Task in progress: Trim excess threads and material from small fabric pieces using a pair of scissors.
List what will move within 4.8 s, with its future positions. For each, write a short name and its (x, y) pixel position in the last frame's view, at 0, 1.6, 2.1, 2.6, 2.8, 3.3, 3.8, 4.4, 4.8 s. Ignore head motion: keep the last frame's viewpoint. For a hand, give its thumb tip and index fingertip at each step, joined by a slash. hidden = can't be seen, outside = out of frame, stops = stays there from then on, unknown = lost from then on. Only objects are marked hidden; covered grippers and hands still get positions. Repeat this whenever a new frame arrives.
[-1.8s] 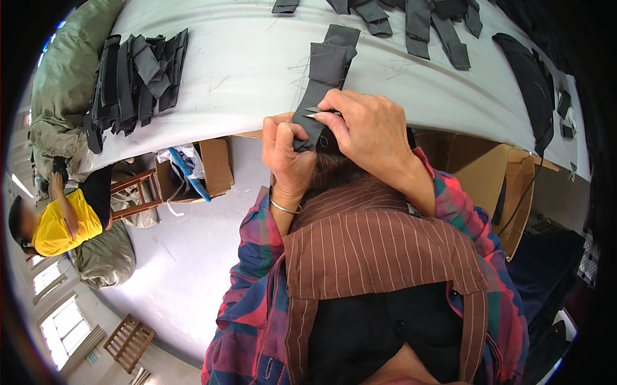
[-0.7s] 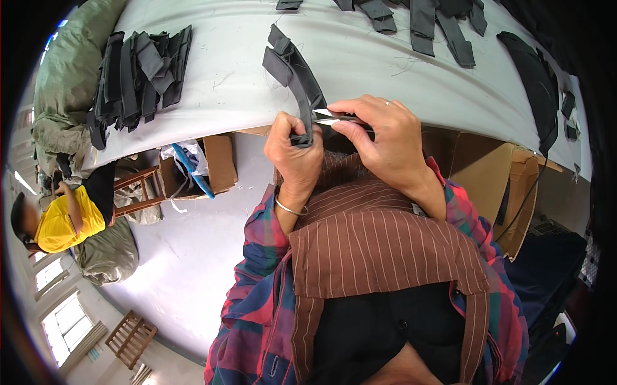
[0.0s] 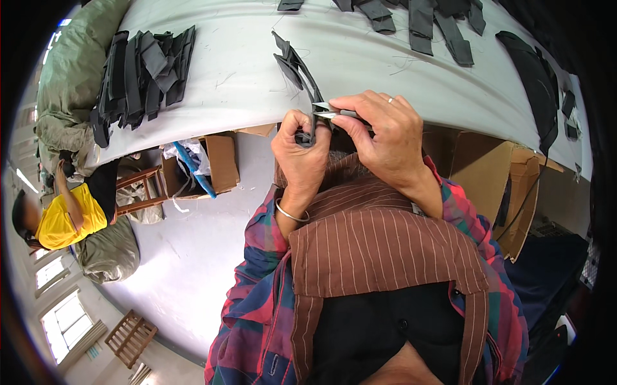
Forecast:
dark gray folded fabric strip: (305, 85) (305, 86) (321, 83) (334, 86) (334, 85) (331, 72) (334, 81) (334, 84) (326, 86)
black thread snips with neon cord: (341, 113) (342, 115) (336, 115) (357, 82) (360, 79) (357, 82) (366, 99) (362, 91) (371, 91)
left hand: (322, 123)/(306, 134) (316, 125)/(303, 134) (319, 125)/(304, 128) (338, 125)/(316, 125) (337, 124)/(318, 122) (344, 105)/(338, 99) (330, 95)/(325, 101) (346, 123)/(328, 104) (332, 122)/(314, 93)
right hand: (338, 119)/(339, 104) (336, 118)/(341, 110) (323, 124)/(324, 107) (342, 87)/(340, 90) (345, 89)/(343, 91) (339, 85)/(337, 87) (363, 104)/(366, 92) (350, 93)/(350, 87) (361, 94)/(360, 88)

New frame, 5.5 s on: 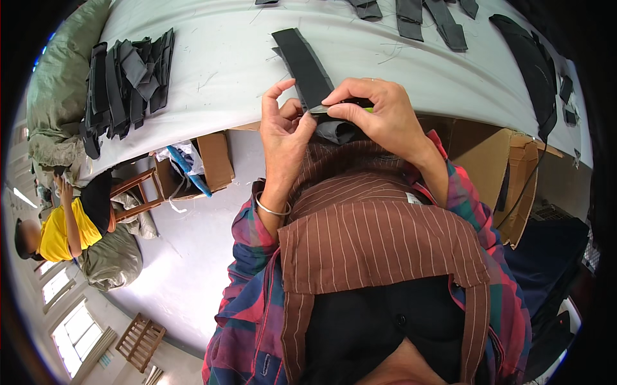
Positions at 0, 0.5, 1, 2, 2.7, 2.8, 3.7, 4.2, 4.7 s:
dark gray folded fabric strip: (311, 82) (310, 83) (321, 77) (317, 82) (313, 81) (313, 81) (329, 85) (317, 82) (318, 83)
black thread snips with neon cord: (340, 107) (353, 131) (353, 89) (353, 128) (373, 114) (371, 118) (369, 126) stops
left hand: (314, 113)/(291, 81) (307, 114)/(314, 100) (330, 108)/(332, 92) (330, 109)/(325, 88) (326, 108)/(320, 85) (325, 109)/(321, 84) (331, 117)/(327, 90) (323, 110)/(317, 84) (324, 111)/(319, 86)
right hand: (337, 110)/(335, 103) (345, 140)/(339, 122) (339, 102)/(339, 96) (349, 135)/(353, 126) (371, 121)/(373, 109) (371, 124)/(370, 111) (361, 136)/(359, 124) (368, 129)/(366, 116) (363, 131)/(367, 122)

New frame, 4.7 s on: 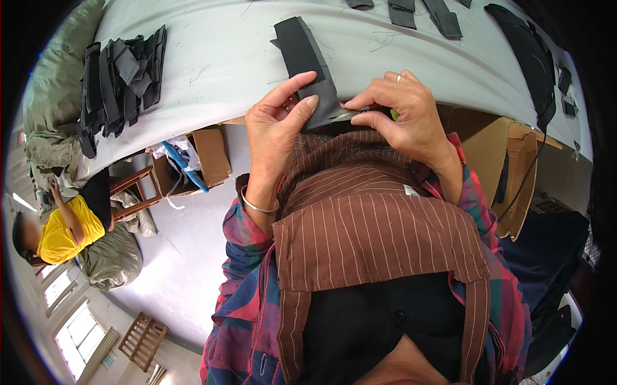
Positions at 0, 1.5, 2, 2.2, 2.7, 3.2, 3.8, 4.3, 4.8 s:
dark gray folded fabric strip: (308, 71) (329, 128) (317, 126) (314, 125) (314, 120) (313, 116) (305, 118) (302, 131) (293, 136)
black thread snips with neon cord: (361, 112) (375, 54) (348, 58) (345, 66) (326, 59) (313, 57) (320, 41) (334, 32) (352, 53)
left hand: (316, 100)/(311, 75) (279, 121)/(259, 63) (296, 91)/(314, 73) (292, 91)/(309, 72) (292, 95)/(299, 64) (295, 91)/(298, 65) (270, 78)/(295, 64) (292, 88)/(295, 67) (246, 86)/(277, 63)
right hand: (356, 119)/(360, 109) (339, 77)/(341, 71) (335, 72)/(335, 52) (340, 72)/(333, 56) (322, 64)/(318, 56) (304, 66)/(300, 54) (312, 51)/(312, 42) (311, 49)/(309, 50) (325, 67)/(328, 68)

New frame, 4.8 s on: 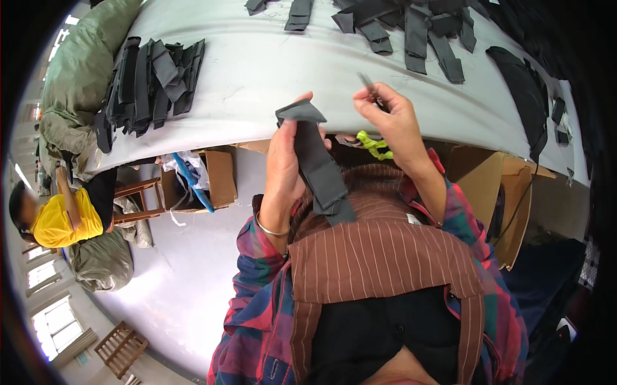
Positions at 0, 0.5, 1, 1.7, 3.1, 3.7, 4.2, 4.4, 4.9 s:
dark gray folded fabric strip: (318, 162) (338, 139) (336, 121) (308, 118) (283, 92) (288, 105) (297, 105) (281, 93) (304, 113)
black thread snips with neon cord: (374, 94) (378, 116) (386, 136) (358, 162) (352, 102) (332, 99) (331, 105) (349, 94) (412, 63)
left hand: (285, 111)/(309, 96) (372, 160)/(347, 87) (281, 124)/(297, 112) (294, 112)/(301, 107) (298, 101)/(283, 87) (310, 120)/(288, 104) (317, 117)/(298, 100) (301, 104)/(291, 90) (298, 107)/(284, 103)
right hand: (352, 104)/(352, 105) (356, 136)/(340, 121) (361, 140)/(363, 139) (366, 153)/(352, 147) (345, 105)/(342, 99) (335, 110)/(327, 102) (339, 112)/(332, 108) (339, 106)/(330, 101) (398, 66)/(387, 81)

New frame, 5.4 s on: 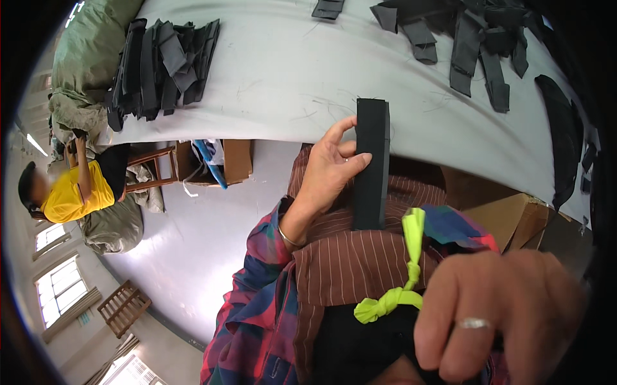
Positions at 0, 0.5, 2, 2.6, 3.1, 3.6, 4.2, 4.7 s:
dark gray folded fabric strip: (372, 162) (368, 167) (352, 160) (344, 161) (344, 161) (348, 164) stops
black thread snips with neon cord: hidden hidden (378, 125) (390, 137) (386, 134) (375, 109) (378, 112) (370, 172)
left hand: (370, 158)/(362, 120) (366, 161)/(355, 115) (347, 140)/(343, 109) (334, 137)/(339, 108) (334, 136)/(340, 108) (346, 145)/(345, 109) (349, 146)/(351, 113) (338, 146)/(348, 132)
right hand: (515, 316)/(492, 321) (520, 324)/(504, 331) (375, 130)/(377, 123) (386, 142)/(383, 130) (382, 142)/(382, 130) (372, 114)/(375, 105) (376, 113)/(372, 107) (369, 165)/(355, 157)

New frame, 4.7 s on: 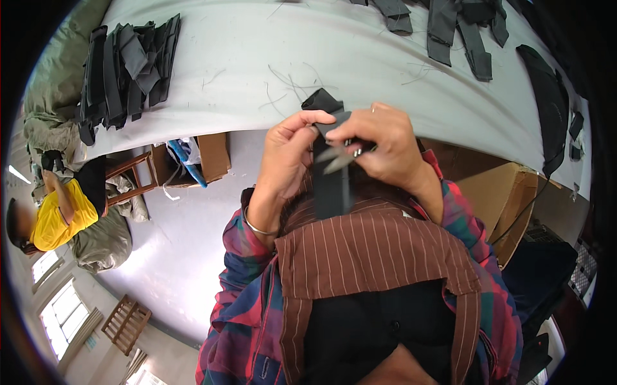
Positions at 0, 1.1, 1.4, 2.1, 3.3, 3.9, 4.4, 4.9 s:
dark gray folded fabric strip: (330, 149) (324, 128) (319, 134) (308, 128) (312, 136) (308, 140) (316, 149) (314, 113)
black thread snips with neon cord: (351, 152) (338, 120) (362, 104) (359, 121) (365, 117) (368, 92) (341, 124) (357, 84)
left hand: (313, 127)/(323, 113) (322, 142)/(315, 82) (310, 139)/(318, 103) (319, 135)/(310, 104) (274, 116)/(298, 102) (220, 112)/(286, 105) (292, 128)/(313, 138) (312, 109)/(303, 86)
right hand: (349, 145)/(333, 137) (336, 120)/(340, 116) (360, 106)/(358, 103) (353, 119)/(357, 120) (358, 117)/(354, 112) (344, 94)/(345, 90) (338, 125)/(331, 101) (331, 93)/(333, 85)

